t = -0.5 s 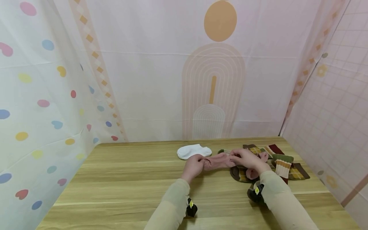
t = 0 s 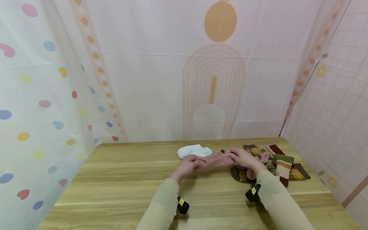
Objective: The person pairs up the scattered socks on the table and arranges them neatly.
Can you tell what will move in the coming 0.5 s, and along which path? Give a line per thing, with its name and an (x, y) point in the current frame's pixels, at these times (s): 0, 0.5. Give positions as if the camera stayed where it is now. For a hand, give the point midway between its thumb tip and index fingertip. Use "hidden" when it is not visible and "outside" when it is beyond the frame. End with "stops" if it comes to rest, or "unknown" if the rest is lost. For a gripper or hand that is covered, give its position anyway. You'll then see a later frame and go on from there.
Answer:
pink ankle sock: (214, 161) (205, 163)
left hand: (191, 163) (179, 162)
right hand: (219, 155) (211, 157)

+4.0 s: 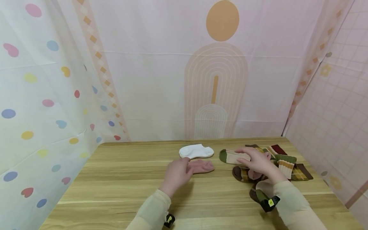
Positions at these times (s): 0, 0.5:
left hand: (183, 164) (195, 167)

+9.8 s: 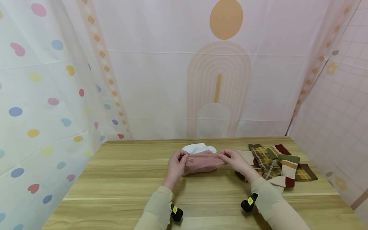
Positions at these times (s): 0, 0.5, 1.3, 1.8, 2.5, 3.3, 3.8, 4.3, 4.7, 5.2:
pink ankle sock: (203, 160) (199, 161) (198, 165) (198, 165) (198, 165) (197, 166) (197, 166) (198, 160) (198, 155) (198, 153)
left hand: (180, 155) (176, 156) (176, 159) (173, 156) (179, 168) (178, 175) (179, 178) (180, 176) (180, 167) (181, 164)
right hand: (210, 156) (204, 156) (203, 159) (203, 158) (201, 162) (199, 167) (199, 169) (200, 166) (199, 160) (199, 159)

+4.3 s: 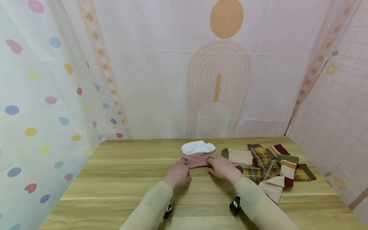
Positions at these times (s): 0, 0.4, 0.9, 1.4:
left hand: (179, 176) (179, 167) (180, 163) (183, 162)
right hand: (199, 165) (198, 160) stops

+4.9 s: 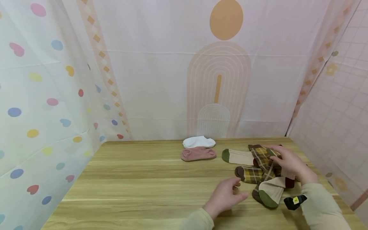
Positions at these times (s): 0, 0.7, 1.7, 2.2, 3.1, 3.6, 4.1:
brown and yellow plaid sock: (265, 162) (265, 162) (265, 162) (265, 162) (265, 163) (264, 164) (255, 160)
left hand: (235, 186) (245, 189) (245, 193) (247, 195) (242, 194) (233, 182) (221, 168)
right hand: (258, 151) (257, 151) (253, 148) (254, 152) (258, 153) (258, 149) (260, 143)

